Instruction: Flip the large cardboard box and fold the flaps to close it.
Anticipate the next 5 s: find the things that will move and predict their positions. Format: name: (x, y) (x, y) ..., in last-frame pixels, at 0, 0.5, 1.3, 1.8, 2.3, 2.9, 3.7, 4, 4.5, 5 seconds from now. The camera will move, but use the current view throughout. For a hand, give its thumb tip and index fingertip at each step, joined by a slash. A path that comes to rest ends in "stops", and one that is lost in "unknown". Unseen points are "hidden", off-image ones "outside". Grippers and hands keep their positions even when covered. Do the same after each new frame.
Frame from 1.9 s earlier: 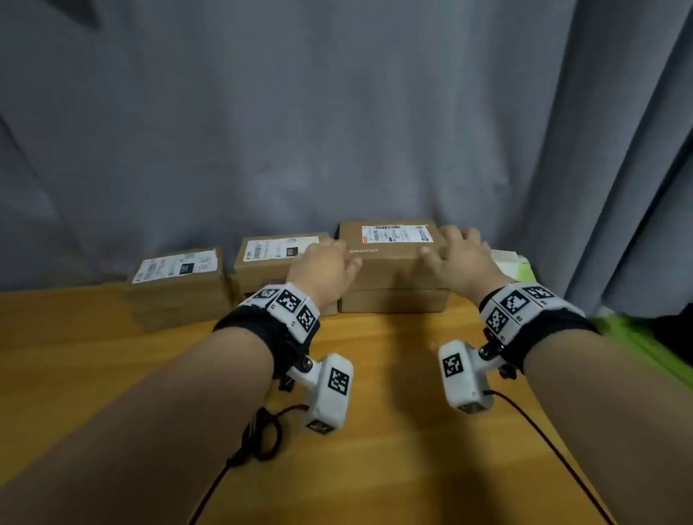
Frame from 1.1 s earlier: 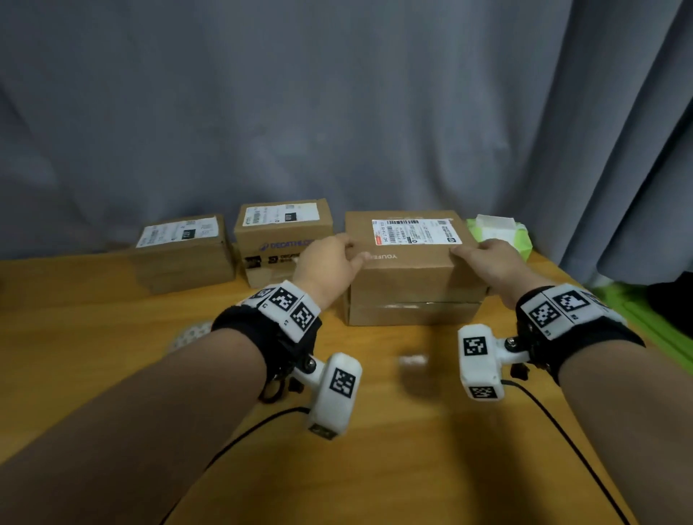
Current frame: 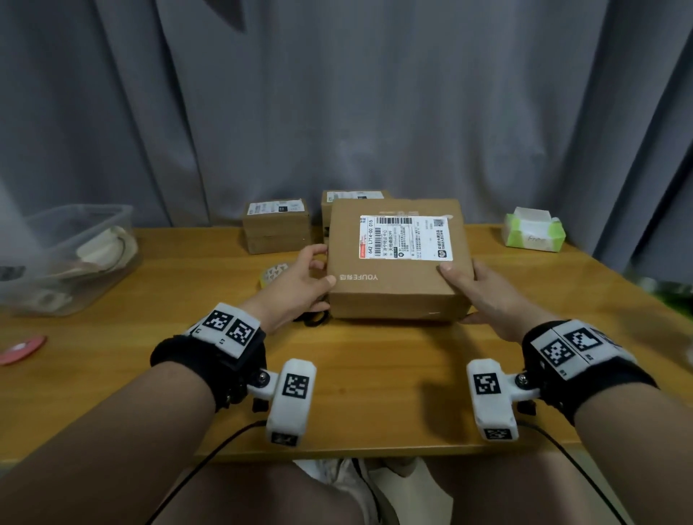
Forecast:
large cardboard box: (398, 260) (406, 275) (406, 272) (399, 280) (400, 285) (422, 283) (418, 281) (421, 280) (424, 280) (421, 286)
left hand: (335, 278)/(329, 244) (361, 193)/(341, 198) (382, 261)/(370, 232) (338, 248)/(349, 248) (443, 266)/(442, 269) (388, 262)/(392, 255) (381, 241)/(384, 245) (383, 245)/(386, 248) (386, 246)/(389, 250) (394, 258)/(398, 258)
right hand: (439, 266)/(448, 260) (479, 200)/(472, 213) (442, 259)/(452, 243) (449, 268)/(453, 265) (441, 295)/(434, 249) (395, 283)/(414, 261) (387, 264)/(395, 274) (388, 273)/(385, 274) (398, 268)/(403, 268) (399, 261)/(403, 265)

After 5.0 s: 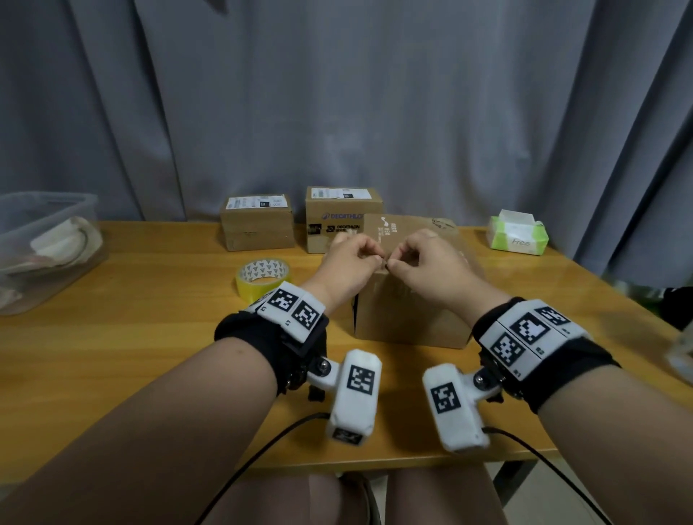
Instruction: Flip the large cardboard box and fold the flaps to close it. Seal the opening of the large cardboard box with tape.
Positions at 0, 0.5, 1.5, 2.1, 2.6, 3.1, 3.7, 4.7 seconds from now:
large cardboard box: (412, 285) (409, 283) (385, 280) stops
yellow tape roll: (263, 279) (263, 279) (294, 226) (330, 212) (325, 215) (331, 227) (344, 217) (326, 243)
left hand: (381, 256)/(385, 256) (388, 253)/(375, 250) (286, 243)/(292, 238) (327, 216)/(332, 211) (329, 181)/(342, 206) (339, 192)/(349, 213) (337, 211)/(361, 197) (330, 179)/(333, 221)
right hand: (386, 259)/(391, 264) (385, 249)/(393, 240) (367, 203)/(372, 182) (360, 171)/(346, 182) (319, 231)/(332, 185) (331, 238)/(341, 186) (350, 214)/(354, 176) (333, 217)/(338, 230)

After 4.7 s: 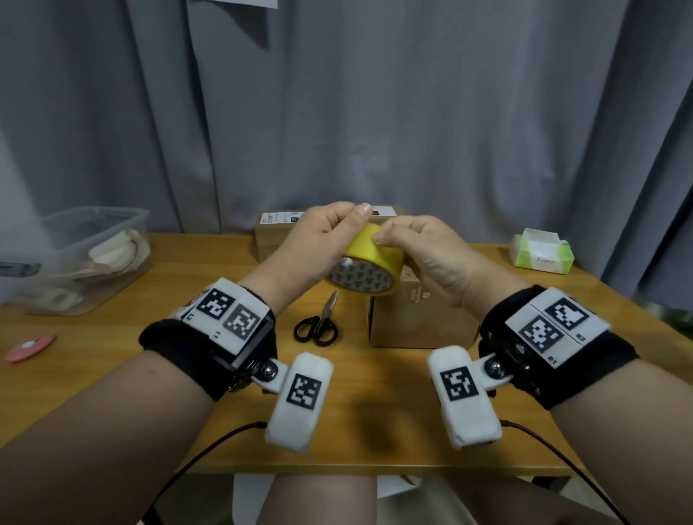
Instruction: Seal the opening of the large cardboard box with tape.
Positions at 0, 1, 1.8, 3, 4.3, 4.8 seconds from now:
yellow tape roll: (367, 261) (374, 242) (390, 247) (395, 248) (370, 266) (368, 273)
left hand: (368, 203)/(368, 240) (354, 189)/(348, 222) (386, 208)/(379, 240) (400, 227)/(391, 207) (343, 199)/(353, 232) (368, 213)/(369, 234)
right hand: (369, 237)/(373, 249) (403, 238)/(402, 238) (389, 225)/(384, 234) (425, 181)/(384, 219) (390, 226)/(372, 223) (375, 243)/(374, 228)

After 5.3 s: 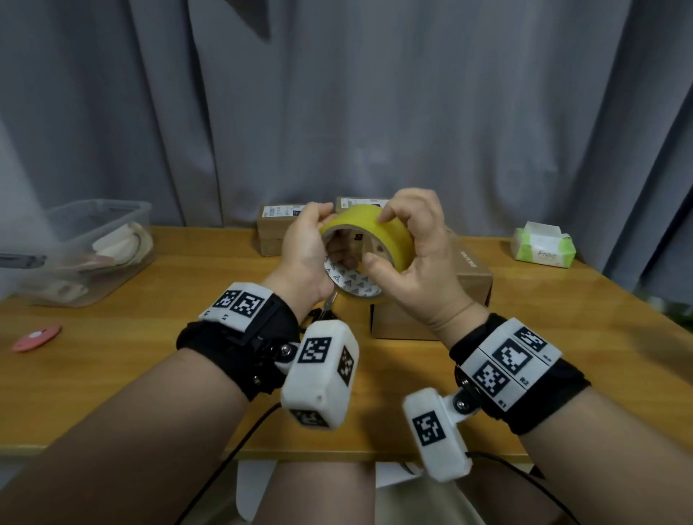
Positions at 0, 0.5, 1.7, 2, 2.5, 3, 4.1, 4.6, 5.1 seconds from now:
yellow tape roll: (365, 251) (361, 267) (352, 267) (356, 263) (347, 263) (352, 257) (357, 254) (360, 265) (353, 270)
left hand: (336, 206)/(352, 221) (365, 200)/(367, 238) (356, 205)/(340, 251) (365, 235)/(353, 247) (335, 239)/(350, 243) (349, 219)/(347, 234) (335, 198)/(352, 235) (337, 215)/(351, 244) (333, 226)/(351, 250)
right hand: (369, 249)/(382, 215) (354, 240)/(367, 238) (361, 258)/(353, 262) (363, 247)/(359, 254) (372, 261)/(372, 261) (360, 249)/(368, 261) (404, 190)/(377, 216) (405, 199)/(390, 235) (397, 196)/(379, 220)

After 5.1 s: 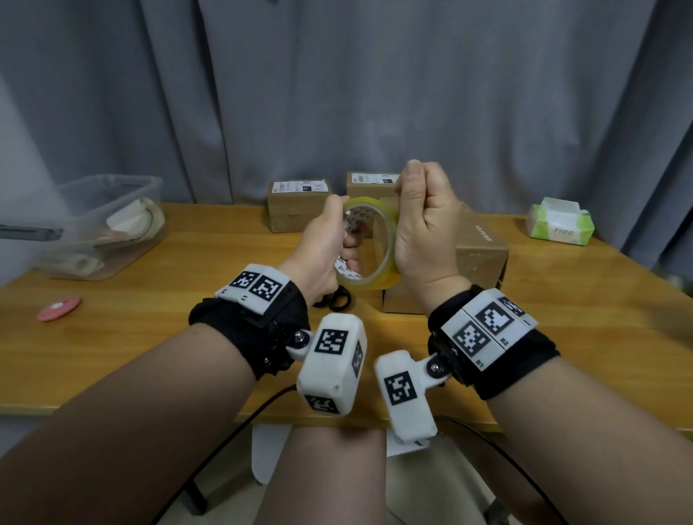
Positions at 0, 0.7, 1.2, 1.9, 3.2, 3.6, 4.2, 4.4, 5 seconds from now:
yellow tape roll: (367, 242) (342, 239) (342, 251) (340, 251) (375, 206) (370, 209) (358, 241) (332, 241) (340, 254)
left hand: (346, 198)/(365, 223) (319, 196)/(333, 219) (329, 202)/(338, 233) (330, 203)/(336, 235) (389, 191)/(378, 209) (387, 192)/(381, 205) (381, 197)/(342, 222) (373, 213)/(335, 229) (385, 224)/(354, 237)
right hand: (415, 164)/(396, 190) (378, 219)/(363, 206) (371, 223)/(365, 221) (369, 226)/(353, 202) (404, 191)/(398, 190) (404, 187)/(398, 197) (411, 207)/(433, 214) (420, 206)/(441, 213) (431, 222)/(447, 227)

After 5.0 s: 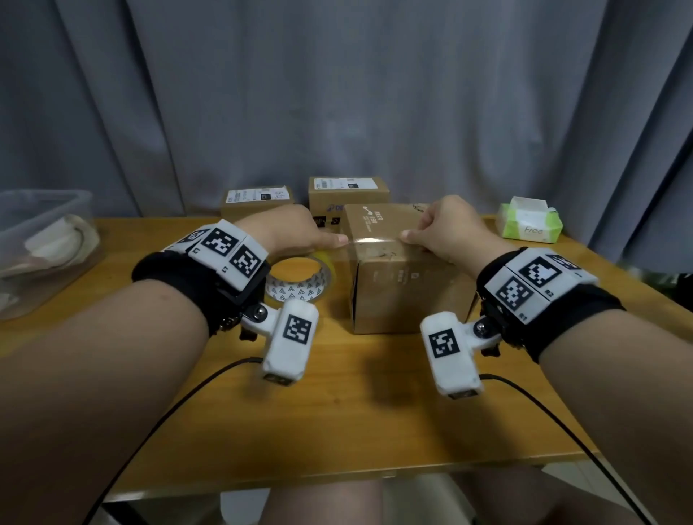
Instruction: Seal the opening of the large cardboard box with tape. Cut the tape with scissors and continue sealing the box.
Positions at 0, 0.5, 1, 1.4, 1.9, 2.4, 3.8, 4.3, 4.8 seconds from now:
large cardboard box: (408, 268) (413, 271) (408, 272) (405, 272) (404, 273) (405, 271) (408, 283) stops
yellow tape roll: (297, 276) (314, 302) (320, 311) (315, 318) (317, 322) (319, 324) (327, 319) (339, 323) (334, 331)
black-handled scissors: (286, 332) (286, 332) (286, 332) hidden hidden hidden (404, 213) (395, 228) (365, 243)
left hand: (349, 237)/(314, 252) (354, 253)/(322, 272) (351, 290)/(345, 267) (349, 297)/(350, 273) (348, 296)/(347, 277) (347, 299)/(350, 276) (380, 226)/(382, 211) (376, 283)/(364, 291) (365, 294)/(362, 300)
right hand: (399, 231)/(417, 236) (356, 250)/(371, 229) (359, 244)/(384, 224) (360, 254)/(384, 222) (355, 261)/(370, 227) (356, 261)/(372, 225) (384, 204)/(373, 201) (398, 254)/(382, 220) (376, 254)/(379, 228)

